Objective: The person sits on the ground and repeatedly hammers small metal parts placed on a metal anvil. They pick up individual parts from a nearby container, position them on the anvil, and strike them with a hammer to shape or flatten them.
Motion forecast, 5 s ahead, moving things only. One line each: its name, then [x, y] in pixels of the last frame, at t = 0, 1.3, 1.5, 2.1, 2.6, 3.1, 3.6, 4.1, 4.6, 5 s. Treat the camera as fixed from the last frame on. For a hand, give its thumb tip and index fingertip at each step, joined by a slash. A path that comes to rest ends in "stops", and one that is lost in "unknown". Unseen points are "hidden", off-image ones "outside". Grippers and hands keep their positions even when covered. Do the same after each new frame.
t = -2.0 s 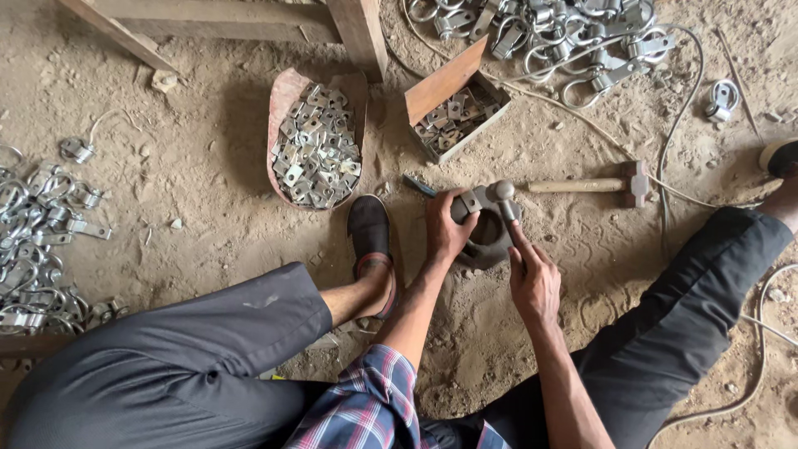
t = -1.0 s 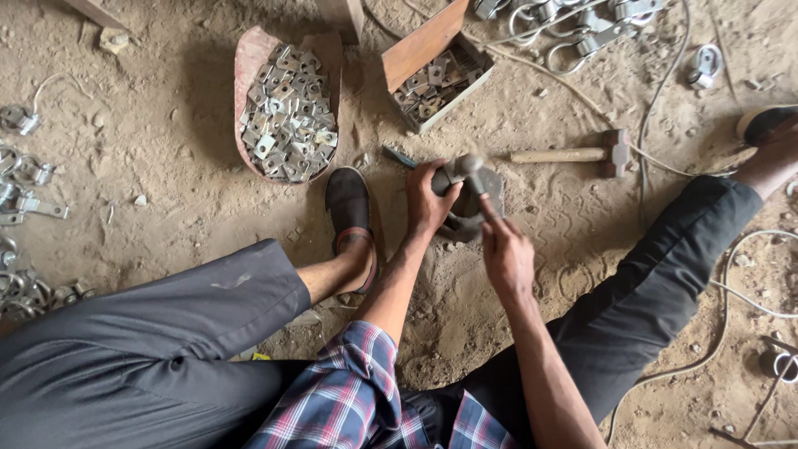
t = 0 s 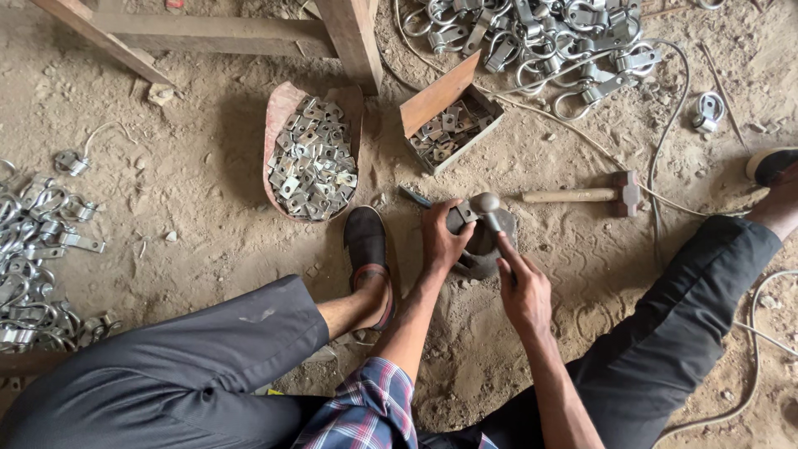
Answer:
ball-peen hammer: [495, 226] [489, 222] [494, 222] [508, 218] [514, 222] [512, 216] [512, 214] [518, 220] stops
metal clamp with ring: [461, 216] [458, 215] [460, 213] [459, 209] [466, 208] [453, 204] [454, 203] [471, 208] [476, 211] [479, 211]
left hand: [471, 223]/[461, 203] [472, 220]/[457, 200] [472, 223]/[456, 199] [472, 217]/[457, 199] [476, 217]/[465, 199] [458, 201]/[448, 194] [465, 206]/[451, 185] [485, 216]/[465, 191] [489, 217]/[476, 196] [490, 217]/[478, 195]
right hand: [502, 261]/[504, 234] [494, 256]/[497, 229] [497, 256]/[502, 228] [509, 258]/[517, 227] [512, 259]/[521, 230] [506, 257]/[515, 227] [510, 255]/[520, 224] [516, 258]/[524, 223] [521, 259]/[529, 225] [520, 259]/[530, 228]

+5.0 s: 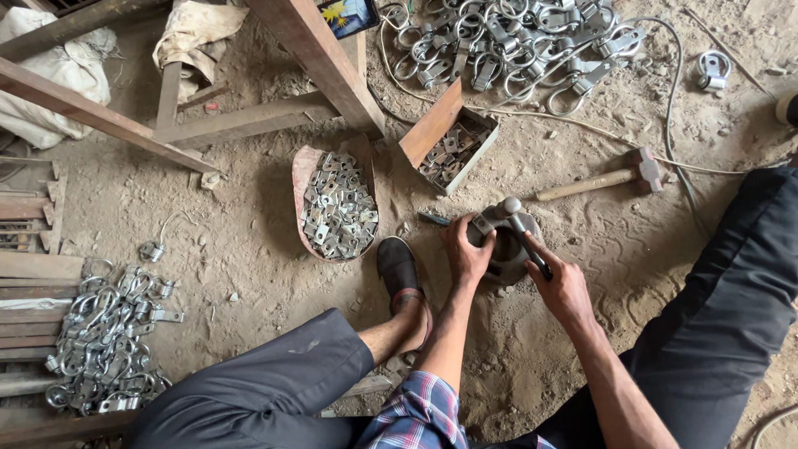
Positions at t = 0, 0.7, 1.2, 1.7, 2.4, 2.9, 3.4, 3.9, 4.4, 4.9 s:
ball-peen hammer: [520, 227] [513, 222] [496, 221] [501, 221] [499, 228] [494, 227] [507, 226] [505, 225] [507, 223] [493, 222]
metal clamp with ring: [480, 227] [473, 223] [468, 221] [465, 221] [465, 224] [465, 225] [471, 223] [469, 224] [462, 224] [462, 220]
left hand: [493, 231]/[476, 213] [486, 227]/[469, 211] [481, 224]/[465, 208] [479, 225]/[462, 208] [478, 230]/[462, 212] [480, 230]/[464, 212] [482, 229]/[465, 199] [483, 226]/[464, 218] [476, 228]/[458, 212] [477, 225]/[459, 209]
right hand: [528, 266]/[531, 234] [518, 256]/[518, 224] [506, 255]/[503, 226] [506, 254]/[506, 225] [510, 260]/[506, 230] [505, 263]/[504, 229] [512, 257]/[518, 223] [511, 256]/[516, 222] [513, 252]/[518, 219] [502, 252]/[506, 219]

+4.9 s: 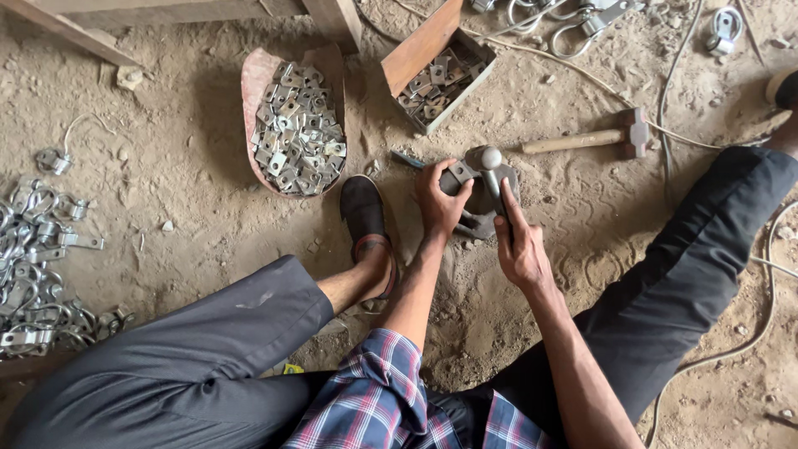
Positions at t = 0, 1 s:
ball-peen hammer: [494, 183] [502, 199]
right hand: [499, 218]/[509, 181] [501, 229]/[514, 198]

